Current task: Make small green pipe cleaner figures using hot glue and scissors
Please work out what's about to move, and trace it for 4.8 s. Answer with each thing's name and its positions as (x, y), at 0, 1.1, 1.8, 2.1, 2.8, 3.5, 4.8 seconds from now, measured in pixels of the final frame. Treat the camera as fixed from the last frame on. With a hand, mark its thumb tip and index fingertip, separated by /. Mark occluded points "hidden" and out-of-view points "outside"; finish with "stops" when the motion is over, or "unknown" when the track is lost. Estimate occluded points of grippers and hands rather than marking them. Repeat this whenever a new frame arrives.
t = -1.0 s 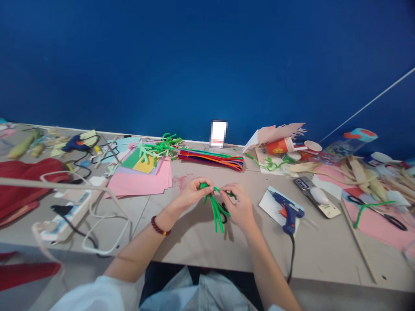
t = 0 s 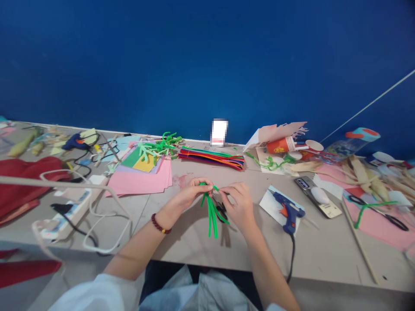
green pipe cleaner figure: (209, 202) (205, 206) (206, 202) (205, 205) (204, 204) (212, 201) (209, 186)
left hand: (214, 189)/(212, 190) (214, 193)/(213, 194) (212, 186)/(210, 188) (214, 192)/(213, 193) (216, 191)/(214, 194) (215, 190)/(215, 189) (206, 175)/(204, 174)
right hand: (221, 192)/(219, 193) (224, 190)/(223, 191) (219, 194)/(217, 194) (227, 189)/(225, 189) (230, 188)/(224, 189) (235, 185)/(231, 181) (234, 209)/(231, 209)

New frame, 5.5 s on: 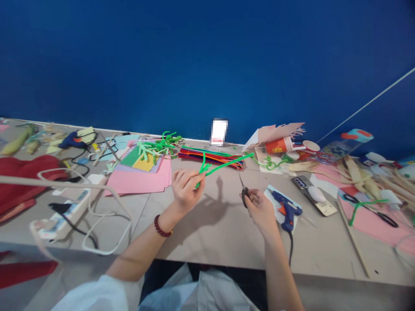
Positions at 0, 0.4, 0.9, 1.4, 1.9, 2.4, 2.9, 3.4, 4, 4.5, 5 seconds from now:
green pipe cleaner figure: (202, 171) (200, 166) (207, 169) (208, 170) (209, 171) (210, 173) (211, 183) (214, 190) (208, 198) (219, 198) (220, 197)
small black-handled scissors: (245, 193) (227, 202) (225, 197) (225, 197) (226, 198) (228, 199) (235, 194) (232, 200) (221, 208) stops
short green pipe cleaner piece: (232, 162) (229, 160) (239, 175) (240, 177) (235, 176) (230, 174) stops
left hand: (202, 178)/(205, 177) (201, 176)/(203, 176) (208, 185)/(212, 184) (210, 186)/(216, 185) (210, 186)/(216, 185) (211, 185)/(214, 185) (207, 175)/(207, 169) (213, 182)/(209, 177) (213, 180)/(219, 178) (219, 188)/(217, 172) (216, 190)/(221, 188)
right hand: (241, 195)/(245, 194) (223, 206)/(225, 204) (221, 201)/(224, 205) (221, 201)/(225, 205) (221, 202)/(227, 210) (224, 200)/(227, 210) (233, 199)/(233, 200) (233, 208)/(229, 200) (224, 207)/(224, 203) (225, 190)/(222, 188) (228, 190)/(226, 187)

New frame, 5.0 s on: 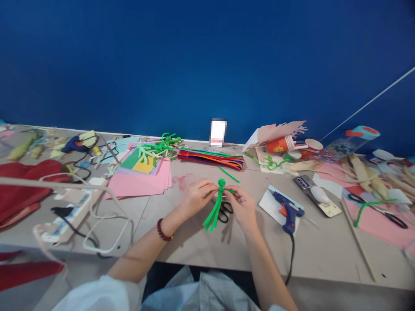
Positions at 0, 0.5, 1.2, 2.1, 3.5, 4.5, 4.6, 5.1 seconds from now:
green pipe cleaner figure: (219, 200) (221, 196) (225, 195) (215, 192) (207, 175) (206, 181) (206, 181) (210, 185)
left hand: (215, 192)/(220, 190) (215, 191)/(219, 190) (216, 187)/(216, 185) (217, 186)/(215, 187) (207, 179)/(208, 177) (208, 178)/(205, 176) (208, 178)/(205, 176) (212, 181)/(208, 180)
right hand: (226, 192)/(225, 189) (228, 192)/(228, 189) (234, 188)/(233, 186) (226, 190)/(227, 189) (234, 176)/(234, 175) (230, 184)/(227, 183) (229, 183)/(226, 183) (225, 184)/(224, 181)

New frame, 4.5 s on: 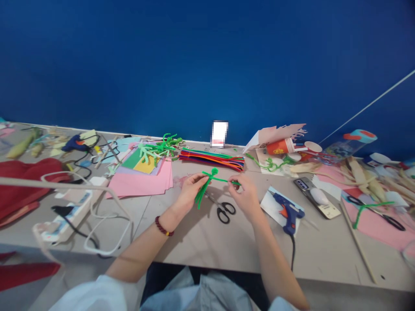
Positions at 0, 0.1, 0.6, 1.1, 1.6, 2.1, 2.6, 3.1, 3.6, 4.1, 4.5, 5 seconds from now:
green pipe cleaner figure: (207, 181) (208, 182) (212, 185) (215, 187) (216, 192) (219, 191) (220, 191) (222, 192) (220, 190) (209, 179) stops
short green pipe cleaner piece: (226, 181) (226, 181) (230, 181) (237, 175) (231, 175) (230, 175) (232, 174) (233, 174) (228, 196) (223, 192) (219, 199) (223, 196)
left hand: (210, 178)/(207, 177) (209, 178)/(207, 177) (213, 181)/(210, 181) (215, 184)/(214, 184) (222, 195)/(219, 190) (219, 196)/(222, 193) (219, 195)/(222, 194) (221, 195)/(225, 196) (219, 193)/(222, 194) (209, 182)/(207, 186) stops
right hand: (231, 184)/(228, 184) (230, 184)/(227, 183) (227, 184)/(226, 181) (232, 180)/(230, 179) (227, 182)/(226, 183) (226, 182)/(227, 183) (228, 181)/(228, 183) (229, 180)/(231, 182) (221, 186)/(224, 190) (215, 189)/(217, 193) (213, 196)/(209, 196) (217, 194)/(213, 193)

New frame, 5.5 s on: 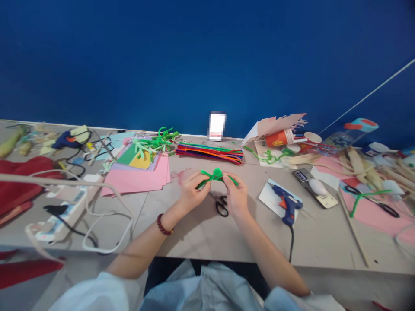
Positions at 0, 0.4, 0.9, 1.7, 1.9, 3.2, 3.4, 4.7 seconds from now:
green pipe cleaner figure: (211, 178) (211, 179) (209, 182) (216, 189) stops
short green pipe cleaner piece: (231, 180) (233, 178) (231, 178) (224, 178) (224, 178) (222, 180) (220, 180) hidden
right hand: (225, 177)/(223, 176) (226, 175)/(226, 175) (223, 177)/(223, 176) (218, 182)/(217, 180) (219, 182)/(216, 180) (221, 179)/(222, 177) (221, 182)/(215, 179) (219, 185)/(217, 182)

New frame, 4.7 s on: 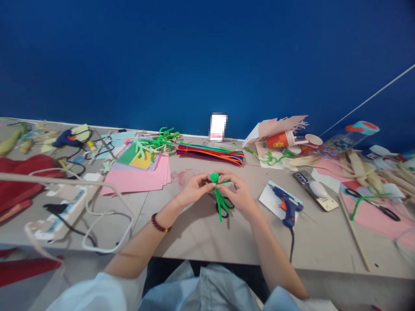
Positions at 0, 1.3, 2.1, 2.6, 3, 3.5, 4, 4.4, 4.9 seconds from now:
green pipe cleaner figure: (217, 192) (212, 188) (214, 182) (212, 174) (210, 172) (211, 171) (217, 175) (219, 177) (209, 172)
left hand: (217, 185)/(215, 183) (216, 182)/(214, 181) (217, 182)/(216, 183) (214, 179)/(217, 178) (213, 176)/(213, 176) (215, 178)/(213, 178) (210, 181)/(215, 181) (215, 184)/(216, 185) (211, 177)/(209, 177)

